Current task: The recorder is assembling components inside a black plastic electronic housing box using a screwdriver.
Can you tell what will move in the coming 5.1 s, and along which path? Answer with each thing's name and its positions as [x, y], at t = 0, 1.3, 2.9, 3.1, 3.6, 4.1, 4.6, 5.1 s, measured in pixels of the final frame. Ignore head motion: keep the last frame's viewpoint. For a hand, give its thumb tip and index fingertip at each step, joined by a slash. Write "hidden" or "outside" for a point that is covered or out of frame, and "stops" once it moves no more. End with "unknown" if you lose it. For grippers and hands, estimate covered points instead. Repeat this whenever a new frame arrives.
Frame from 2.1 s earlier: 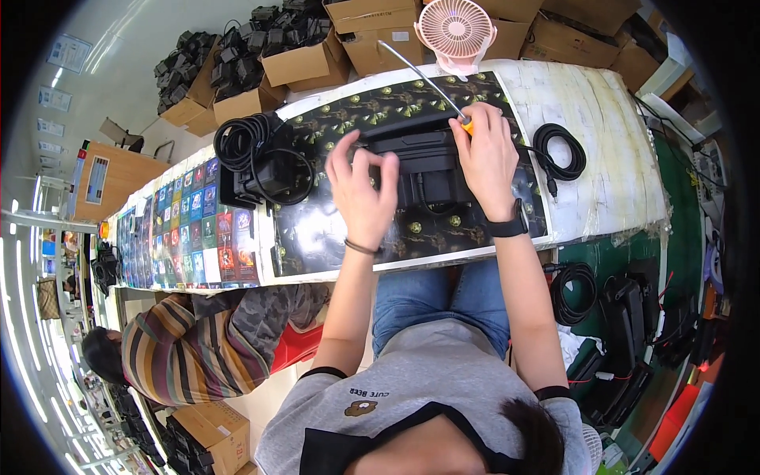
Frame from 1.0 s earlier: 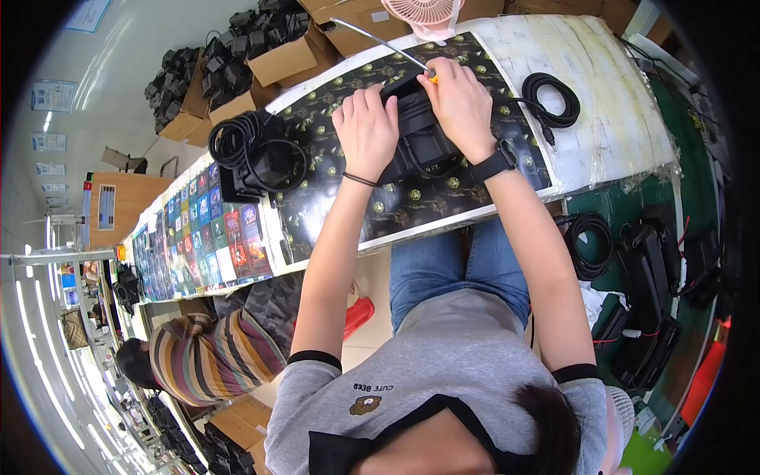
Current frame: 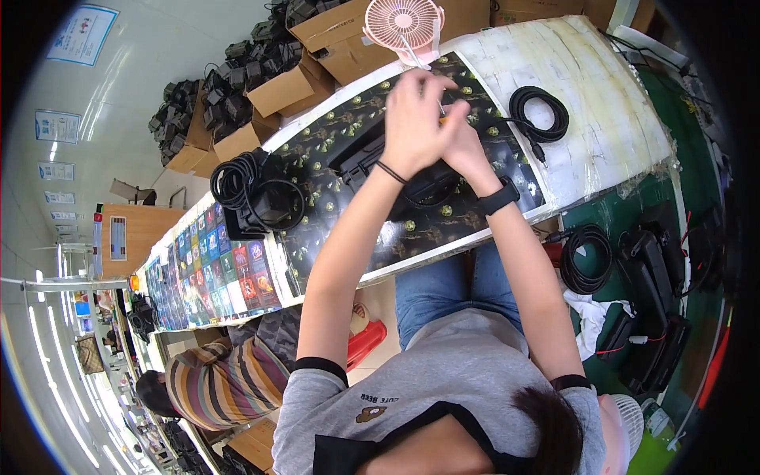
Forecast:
yellow-handled screwdriver: [432, 93] [429, 200] [410, 219] [402, 221] [491, 146] [469, 121] [488, 118] [531, 121]
black plastic housing box: [398, 160] [358, 162] [351, 162] [353, 160] [406, 184] [406, 193] [411, 206] [328, 196]
left hand: [455, 104]/[452, 88] [333, 142]/[336, 131] [334, 150]/[349, 146] [335, 146]/[352, 155] [394, 188]/[396, 157] [407, 205]/[381, 151] [419, 222]/[403, 180] [345, 188]/[306, 169]
right hand: [418, 126]/[433, 116] [454, 218]/[451, 207] [432, 240]/[427, 231] [427, 240]/[421, 229] [474, 172]/[471, 158] [451, 152]/[454, 147] [447, 160]/[466, 156] [521, 146]/[534, 133]

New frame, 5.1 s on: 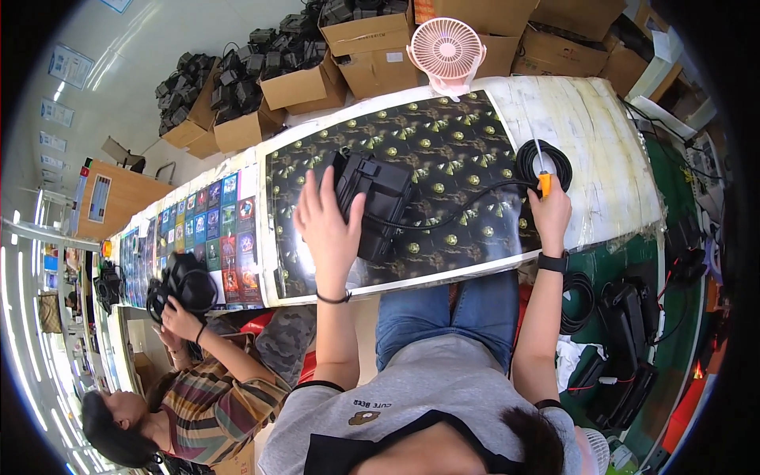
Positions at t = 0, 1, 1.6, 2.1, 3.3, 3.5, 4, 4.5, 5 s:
yellow-handled screwdriver: [543, 170] [602, 112] [692, 237] [696, 233] [494, 218] [517, 257] [543, 282] [540, 289] [539, 290]
black plastic housing box: [368, 204] [318, 206] [233, 220] [220, 233] [219, 242] stops
black plastic housing box: hidden hidden hidden hidden [420, 247] [422, 238] [438, 226] stops
coiled black cable: [543, 167] [300, 190] [223, 200] [215, 201] stops
coiled black cable: hidden hidden hidden hidden [422, 247] [430, 246] [450, 242] [322, 202] [306, 208]
left hand: [362, 198]/[328, 171] [302, 230]/[280, 218] [229, 231]/[202, 229] [251, 248]/[240, 239] [376, 239]/[365, 223] [379, 226]/[372, 206] [445, 248]/[441, 213] [323, 221]/[292, 204] [407, 284]/[396, 257]
right hand: [529, 191]/[544, 181] [597, 101]/[588, 98] [672, 220]/[674, 220] [684, 217]/[688, 208] [470, 208]/[478, 209] [499, 228]/[507, 228] [523, 245]/[522, 247] [524, 250]/[525, 250] [520, 250]/[520, 253]

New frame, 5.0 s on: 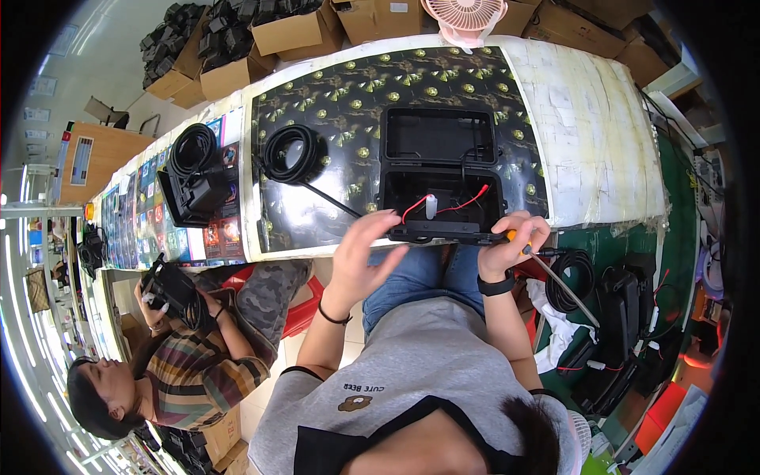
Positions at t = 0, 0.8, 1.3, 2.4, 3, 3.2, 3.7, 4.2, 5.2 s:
yellow-handled screwdriver: [543, 264] [515, 131] [572, 157] [570, 156] [545, 164] [545, 160] [540, 121] [544, 128] [523, 194]
black plastic housing box: [441, 176] [444, 190] [463, 166] [461, 164] [448, 170] [444, 171] [445, 168] [445, 168] [438, 168]
left hand: [402, 242]/[393, 212] [410, 257]/[435, 240] [419, 225]/[410, 200] [428, 218]/[418, 193] [476, 212]/[451, 189] [479, 242]/[474, 210] [471, 263]/[450, 234] [461, 256]/[455, 204] [432, 195]/[372, 166]
right hand: [527, 218]/[526, 221] [490, 143]/[494, 123] [522, 158]/[531, 128] [516, 162]/[524, 141] [502, 163]/[504, 151] [499, 161]/[501, 149] [511, 120]/[501, 115] [515, 120]/[503, 114] [492, 186]/[489, 180]

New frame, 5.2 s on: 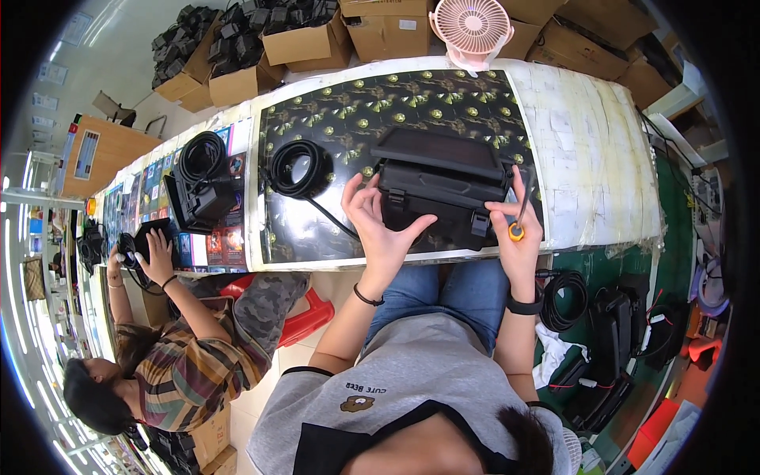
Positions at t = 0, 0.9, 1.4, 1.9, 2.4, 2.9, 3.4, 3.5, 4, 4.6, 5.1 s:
yellow-handled screwdriver: [520, 217] [526, 210] [523, 216] [503, 143] [499, 150] [491, 116] [505, 142] [505, 144] [502, 124] [508, 183] [461, 211]
black plastic housing box: [439, 190] [445, 186] [441, 188] [441, 179] [441, 175] [438, 174] [450, 175] [448, 175] [424, 169] [404, 151] [398, 131]
left hand: [433, 216]/[376, 186] [419, 198]/[396, 176] [419, 206]/[393, 184] [420, 191]/[396, 168] [417, 188]/[396, 164] [414, 188]/[392, 166] [465, 158]/[467, 115] [463, 165]/[467, 119] [507, 203]/[524, 166] [398, 131]/[402, 115] [401, 137]/[383, 99]
right hand: [491, 209]/[489, 203] [502, 202]/[505, 197] [488, 207]/[496, 203] [492, 167]/[485, 163] [482, 174]/[488, 158] [474, 139]/[500, 141] [474, 159]/[498, 155] [471, 160]/[497, 158] [477, 162]/[489, 134] [494, 204]/[505, 179] [484, 249]/[480, 210]

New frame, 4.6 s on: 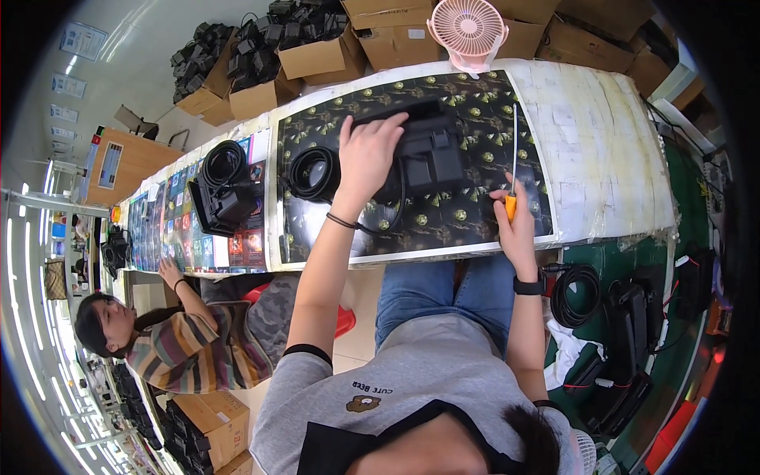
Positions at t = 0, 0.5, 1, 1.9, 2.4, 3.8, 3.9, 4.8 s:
yellow-handled screwdriver: [513, 178] [465, 206] [442, 197] [435, 203] [437, 216] [498, 160] [486, 148] [658, 113]
black plastic housing box: [410, 152] [406, 134] [407, 134] [394, 134] [393, 135] [402, 180] [409, 192] [298, 173]
left hand: [403, 134]/[407, 119] [407, 140]/[389, 105] [409, 132]/[388, 108] [381, 145]/[362, 132] [379, 147]/[361, 134] [367, 194]/[353, 183] [371, 204]/[358, 192] [266, 188]/[256, 188]
right hand: [501, 200]/[510, 175] [490, 243]/[483, 204] [468, 241]/[461, 204] [449, 239]/[444, 208] [453, 245]/[444, 216] [480, 189]/[489, 172] [462, 176]/[477, 156] [648, 101]/[653, 96]

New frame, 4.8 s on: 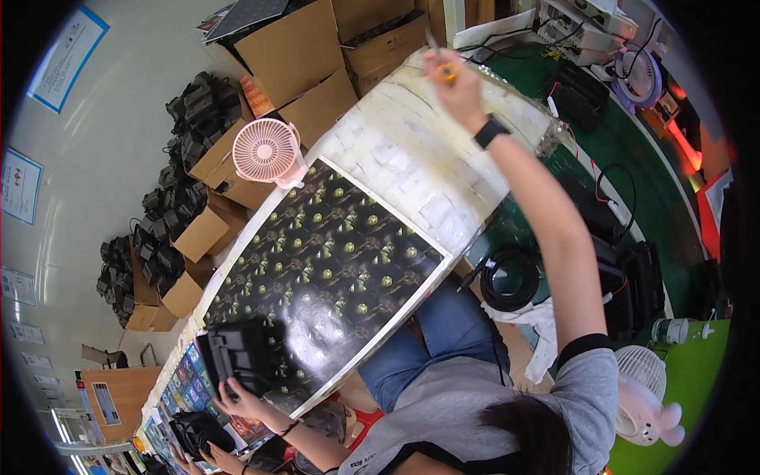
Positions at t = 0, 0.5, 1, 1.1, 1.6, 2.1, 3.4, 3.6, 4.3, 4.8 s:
yellow-handled screwdriver: [443, 65] [572, 103] [569, 89] [578, 75] [406, 108] [319, 306] [391, 228] [398, 232] [366, 200] [389, 214]
black plastic housing box: [241, 354] [220, 376] stops
black plastic housing box: [578, 95] [571, 97] [574, 115] [574, 103] [386, 169] [299, 317] [337, 297] [342, 295] [340, 293] [330, 298]
coiled black cable: hidden hidden hidden hidden [434, 123] [260, 247] stops
left hand: [228, 377]/[223, 381] [214, 422]/[210, 422] [226, 419]/[223, 414] [221, 410]/[219, 406] [229, 371]/[228, 370] [305, 359]/[271, 338] [348, 320]/[332, 318] [394, 334]/[358, 299] [389, 339]/[380, 313] [362, 342]/[324, 323]
right hand: [427, 68]/[427, 58] [573, 107]/[580, 92] [570, 110]/[586, 104] [569, 95]/[589, 97] [401, 163]/[412, 145] [333, 323]/[328, 307] [384, 273]/[374, 251] [387, 276]/[381, 254] [359, 230]/[353, 213] [365, 260]/[361, 251]

